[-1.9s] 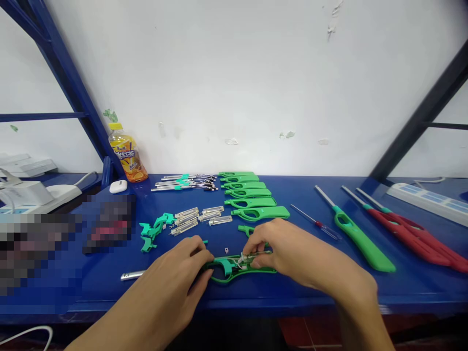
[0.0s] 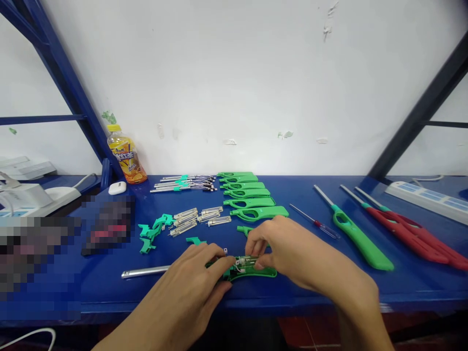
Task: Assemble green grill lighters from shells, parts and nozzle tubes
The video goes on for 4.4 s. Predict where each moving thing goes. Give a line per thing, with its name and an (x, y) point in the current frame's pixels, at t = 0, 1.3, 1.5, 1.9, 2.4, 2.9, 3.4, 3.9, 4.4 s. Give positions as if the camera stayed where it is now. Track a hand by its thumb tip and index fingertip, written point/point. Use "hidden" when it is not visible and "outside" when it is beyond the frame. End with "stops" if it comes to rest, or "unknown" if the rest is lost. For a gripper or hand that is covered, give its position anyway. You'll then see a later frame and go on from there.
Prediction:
green lighter body with metal nozzle tube: (235, 270) (230, 267) (230, 267) (230, 267) (230, 267) (230, 267) (224, 267) stops
green lighter cover shell: (244, 230) (270, 238) (269, 240) (271, 234) (252, 224) (244, 230) (232, 229) (234, 244) (233, 242)
left hand: (220, 278)/(238, 269) (219, 271)/(237, 268) (218, 271)/(238, 249) (215, 269)/(237, 228) (200, 249)/(228, 232) (195, 243)/(206, 231) (186, 254)/(198, 257) (188, 256)/(196, 264) (189, 257)/(197, 263)
right hand: (267, 260)/(250, 265) (282, 250)/(276, 233) (275, 249)/(275, 237) (281, 239)/(282, 233) (253, 233)/(250, 219) (248, 236)/(248, 238) (237, 237)/(242, 247) (238, 256)/(241, 258) (240, 253)/(238, 250)

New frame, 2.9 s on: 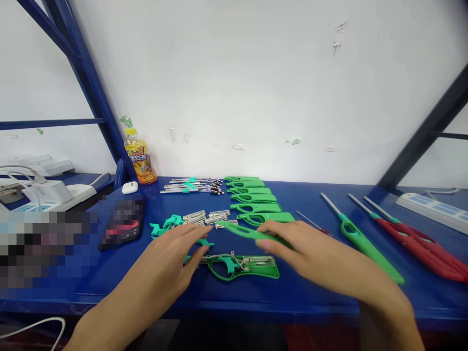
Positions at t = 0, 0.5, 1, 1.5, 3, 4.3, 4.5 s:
green lighter body with metal nozzle tube: (234, 268) (234, 268) (234, 269) (234, 269) (222, 266) stops
green lighter cover shell: (252, 234) (241, 232) (243, 246) (242, 245) (241, 273) (243, 284) (244, 286)
left hand: (204, 244)/(214, 233) (194, 254)/(206, 258) (196, 255)/(204, 264) (198, 257)/(205, 263) (192, 265)/(218, 270) (208, 272)/(221, 272) (211, 274)/(218, 277)
right hand: (257, 240)/(255, 242) (246, 239)/(250, 250) (247, 258)/(249, 260) (249, 255)/(246, 253) (238, 278)/(229, 270) (242, 274)/(230, 271) (245, 271)/(231, 269)

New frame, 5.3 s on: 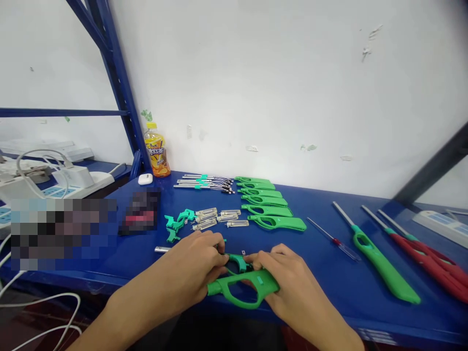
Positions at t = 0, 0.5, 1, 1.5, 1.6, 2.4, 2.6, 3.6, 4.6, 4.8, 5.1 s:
green lighter body with metal nozzle tube: (238, 264) (247, 269) (245, 271) (245, 271) (245, 271) (245, 271) (246, 270) (246, 271) (251, 276) (254, 275) (253, 265)
green lighter cover shell: (256, 286) (290, 266) (280, 258) (259, 251) (256, 253) (255, 265) (254, 264) (257, 267) (262, 274) (263, 273) (262, 264)
left hand: (222, 266)/(228, 276) (223, 268)/(229, 277) (219, 243)/(231, 215) (222, 238)/(226, 239) (218, 240)/(227, 238) (217, 258)/(229, 265) (217, 257)/(229, 264) (220, 260)/(226, 263) (198, 270)/(204, 264) (213, 265)/(213, 268) (214, 252)/(217, 252)
right hand: (260, 276)/(253, 279) (265, 268)/(280, 272) (272, 262)/(271, 245) (261, 259)/(260, 242) (257, 262)/(256, 246) (251, 273)/(248, 259) (252, 272)/(248, 257) (255, 270)/(254, 253) (278, 257)/(294, 273) (277, 255)/(294, 274) (271, 250)/(281, 264)

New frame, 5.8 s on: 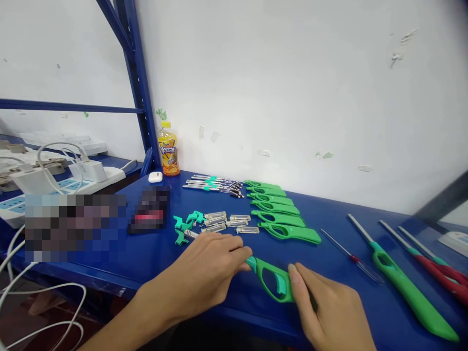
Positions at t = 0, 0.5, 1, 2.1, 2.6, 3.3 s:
green lighter body with metal nozzle tube: (282, 286) (281, 287) (284, 285) (273, 297) (280, 296) (291, 305)
green lighter cover shell: (288, 285) (288, 286) (292, 285) (285, 292) (291, 295) (301, 306)
left hand: (242, 261)/(251, 263) (243, 261)/(246, 275) (243, 264)/(251, 268) (234, 288)/(236, 293) (240, 289)/(246, 291) (237, 298)/(250, 311)
right hand: (290, 273)/(288, 289) (288, 270)/(297, 304) (287, 262)/(305, 305) (275, 292)/(275, 289) (280, 285)/(276, 288) (286, 284)/(312, 327)

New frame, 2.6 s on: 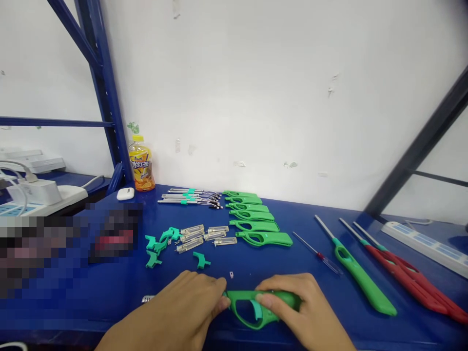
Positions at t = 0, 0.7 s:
green lighter body with metal nozzle tube: (256, 307) (266, 315)
green lighter cover shell: (266, 304) (275, 313)
left hand: (216, 308)/(223, 309) (213, 319)/(228, 331)
right hand: (255, 295)/(253, 300) (260, 293)/(286, 333)

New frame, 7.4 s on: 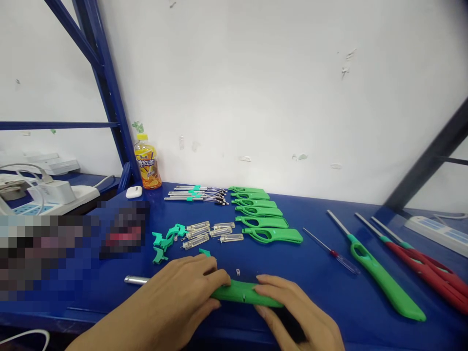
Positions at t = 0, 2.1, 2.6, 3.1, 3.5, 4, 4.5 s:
small screwdriver with red and clear handle: hidden (313, 235) (335, 249) (334, 236) (297, 238) (285, 239) (280, 242)
left hand: (212, 299)/(228, 296) (178, 230)/(176, 241) (186, 229)/(188, 239) (221, 253)/(194, 272) (231, 253)/(211, 282) (243, 253)/(233, 249) (246, 262)/(245, 266)
right hand: (261, 300)/(254, 292) (326, 261)/(320, 248) (347, 257)/(343, 250) (354, 217)/(354, 208) (312, 219)/(311, 217) (299, 219)/(298, 222) (294, 221)/(291, 225)

